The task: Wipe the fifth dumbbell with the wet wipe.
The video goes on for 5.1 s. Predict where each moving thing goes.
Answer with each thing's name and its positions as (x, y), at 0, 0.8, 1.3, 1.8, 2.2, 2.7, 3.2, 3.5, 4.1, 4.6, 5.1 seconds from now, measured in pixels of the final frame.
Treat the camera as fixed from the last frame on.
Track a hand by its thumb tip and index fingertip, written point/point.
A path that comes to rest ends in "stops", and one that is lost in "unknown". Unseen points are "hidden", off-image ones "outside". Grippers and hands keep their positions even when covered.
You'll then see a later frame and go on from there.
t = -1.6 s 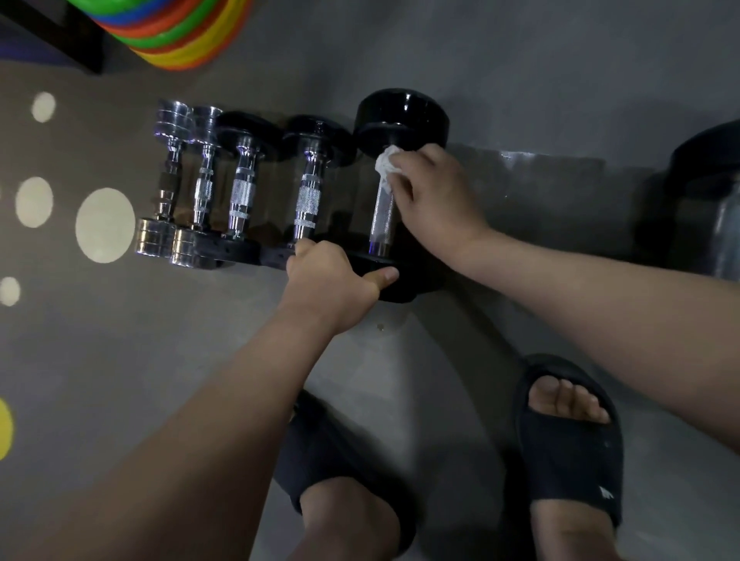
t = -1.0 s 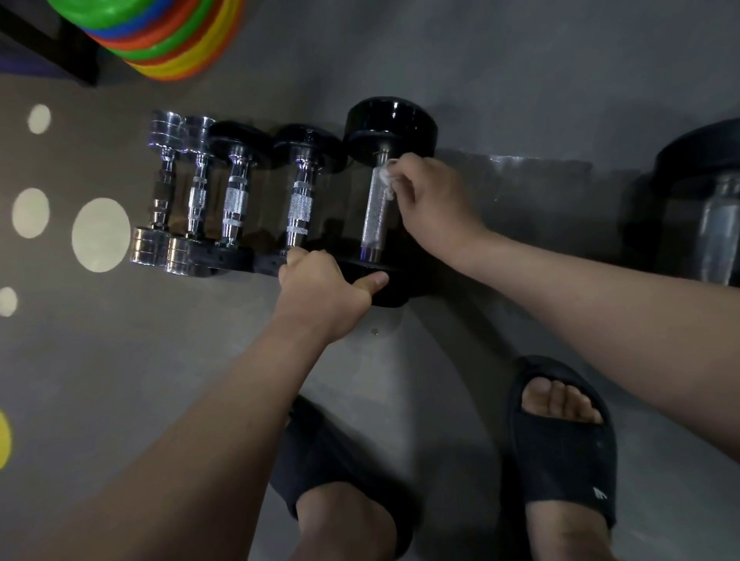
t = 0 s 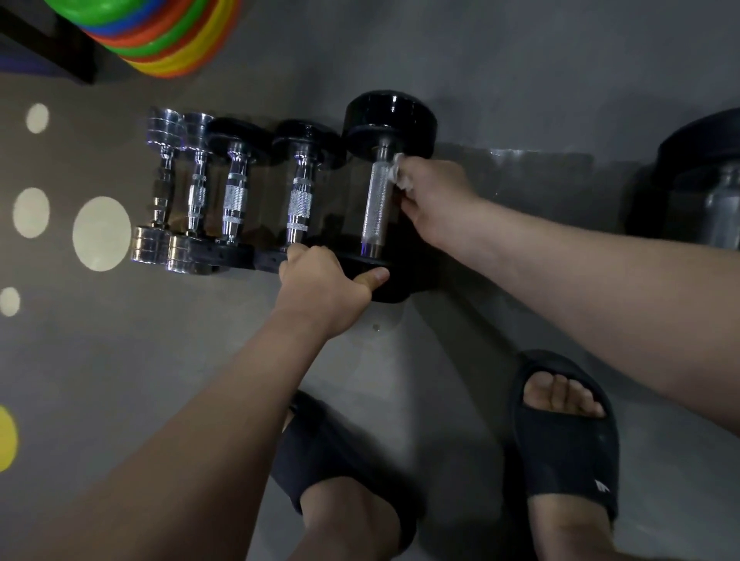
white wet wipe: (400, 172) (400, 174) (379, 236) (384, 168) (374, 171) (371, 180) (368, 229) (374, 231) (384, 199) (379, 192) (390, 193)
left hand: (381, 268)/(338, 281) (383, 267)/(338, 285) (383, 270)/(337, 281) (384, 269)/(337, 290) (383, 268)/(337, 286) (384, 265)/(338, 287) (382, 269)/(339, 286) (382, 270)/(337, 286) (380, 207)/(377, 193) (361, 188)/(364, 189) (394, 184)/(377, 167)
right hand: (394, 158)/(397, 167) (397, 178)/(393, 172) (373, 241)/(393, 237) (380, 169)/(398, 180) (391, 184)/(384, 167) (390, 199)/(363, 168) (390, 231)/(368, 226) (385, 237)/(382, 231) (382, 208)/(392, 196) (399, 196)/(399, 194) (394, 195)/(397, 199)

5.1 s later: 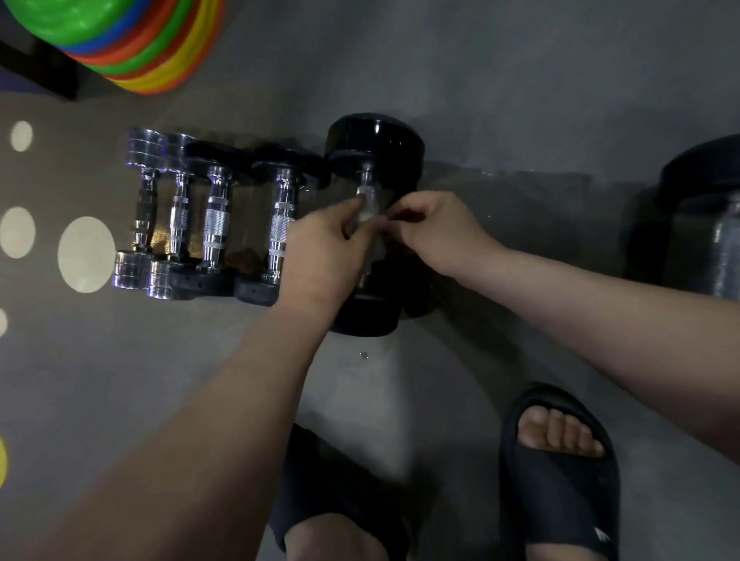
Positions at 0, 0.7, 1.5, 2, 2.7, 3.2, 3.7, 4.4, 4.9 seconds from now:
white wet wipe: (373, 220) (366, 178) (367, 178) (367, 196) (357, 264) (362, 239) (370, 199) (371, 204) (343, 255)
left hand: (377, 212)/(359, 192) (372, 167)/(356, 187) (380, 180)/(361, 194) (376, 195)/(351, 206) (363, 271)/(338, 268) (375, 242)/(348, 245) (384, 199)/(351, 208) (379, 206)/(359, 218) (366, 263)/(335, 244)
right hand: (379, 222)/(381, 225) (404, 155)/(414, 117) (407, 155)/(416, 116) (407, 158)/(416, 117) (408, 155)/(417, 114) (406, 157)/(417, 115) (406, 157)/(416, 115) (405, 156)/(414, 115) (398, 215)/(396, 216)

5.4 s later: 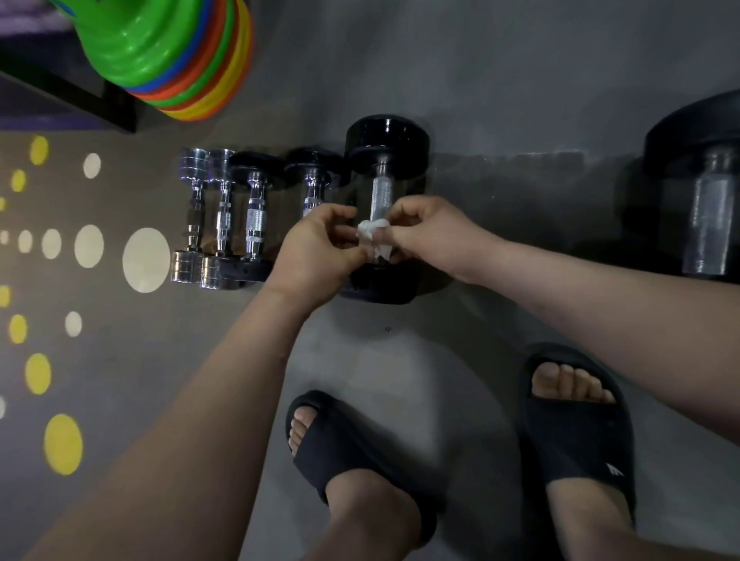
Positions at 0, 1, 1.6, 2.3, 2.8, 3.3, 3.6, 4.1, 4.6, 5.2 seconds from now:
white wet wipe: (376, 237) (375, 226) (371, 182) (372, 247) (385, 252) (391, 241) (384, 248) (373, 206) (380, 180) (388, 187)
left hand: (371, 249)/(355, 215) (328, 243)/(345, 252) (330, 243)/(347, 258) stops
right hand: (369, 233)/(379, 234) (382, 223)/(376, 222) (370, 195)/(377, 184) (389, 248)/(382, 255) (389, 254)/(394, 245) (393, 245)/(393, 235) (383, 255)/(392, 248) (376, 201)/(383, 202) (383, 181)/(380, 176) (386, 184)/(392, 175)

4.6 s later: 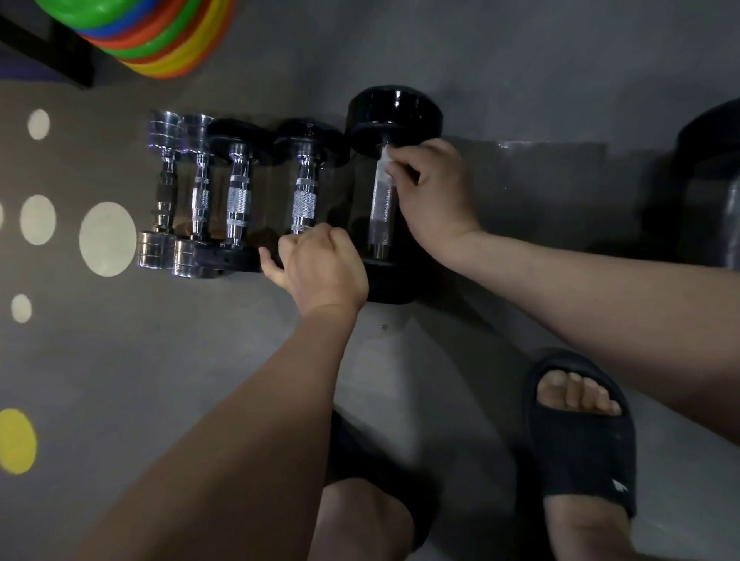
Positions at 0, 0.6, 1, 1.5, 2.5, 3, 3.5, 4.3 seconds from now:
white wet wipe: (386, 163) (395, 171) (383, 170) (371, 191) (374, 197) (368, 224) (381, 239) (385, 169)
right hand: (390, 164)/(386, 158) (392, 168)/(399, 158) (388, 183)/(378, 167) (369, 201)/(364, 166) (388, 198)/(385, 193) (384, 224)/(377, 217) (398, 246)/(386, 251) (397, 173)/(396, 164)

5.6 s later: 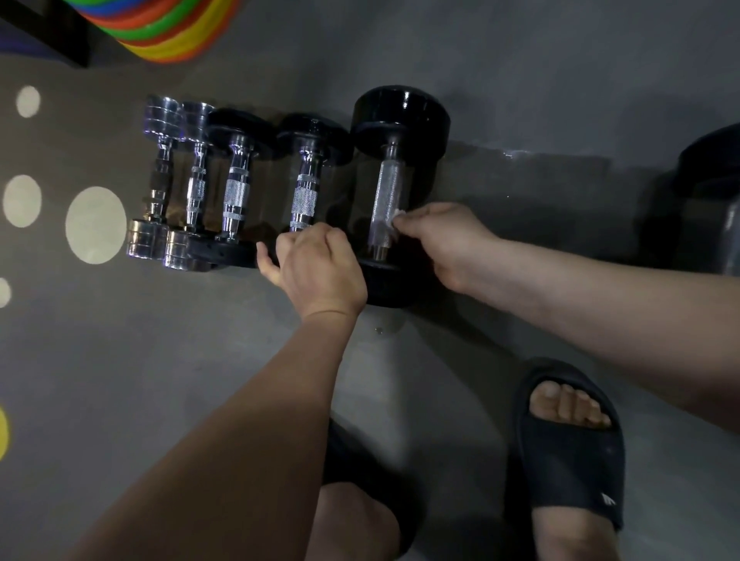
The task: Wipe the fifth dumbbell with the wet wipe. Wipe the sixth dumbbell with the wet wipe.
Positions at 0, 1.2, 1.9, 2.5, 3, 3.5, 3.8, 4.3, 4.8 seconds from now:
white wet wipe: (397, 222) (691, 276) outside outside outside outside outside outside outside
left hand: (322, 233)/(345, 250) (435, 284)/(442, 283) (708, 305)/(699, 314) (706, 271)/(733, 281) (711, 275)/(727, 284) (703, 273)/(720, 289) (704, 273)/(717, 286) (707, 275)/(718, 283) (727, 277)/(739, 285)
right hand: (390, 221)/(398, 226) (686, 284)/(682, 268) outside outside outside outside outside outside outside

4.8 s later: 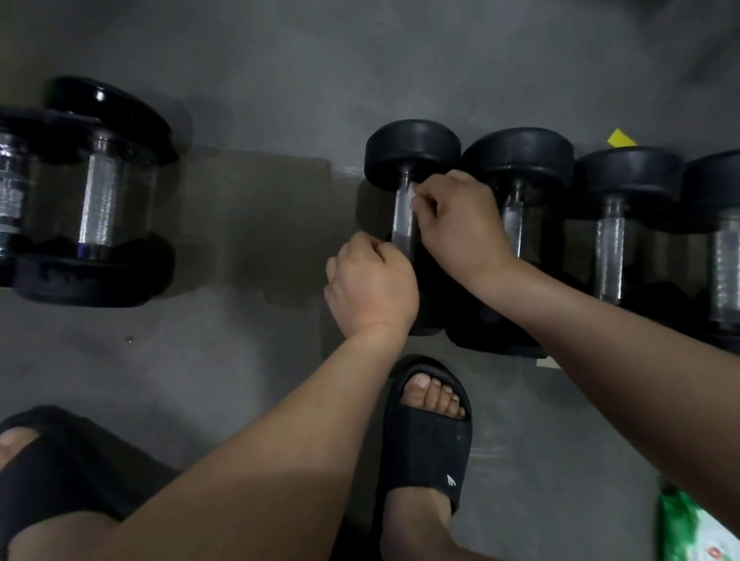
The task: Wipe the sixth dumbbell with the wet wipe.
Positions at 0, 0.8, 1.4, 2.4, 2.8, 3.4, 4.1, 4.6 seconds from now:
white wet wipe: (413, 193) (410, 207) (404, 217) (392, 240) (390, 266) (388, 266) (384, 207) (378, 221)
small matte black dumbbell: (404, 226) (404, 225) (402, 225) (396, 225) (394, 223) (391, 223) (384, 223) (379, 226)
left hand: (374, 245)/(386, 251) (369, 246)/(383, 249) (367, 247)/(382, 253) (347, 249)/(367, 264) (343, 247)/(362, 261) (339, 248)/(356, 261) (329, 246)/(344, 260) (334, 250)/(343, 248)
right hand: (417, 190)/(420, 207) (410, 213)/(412, 227) (410, 224)/(404, 228) (406, 247)/(395, 252) (410, 277)/(399, 284) (405, 278)/(398, 284) (384, 212)/(383, 216) (378, 226)/(378, 233)

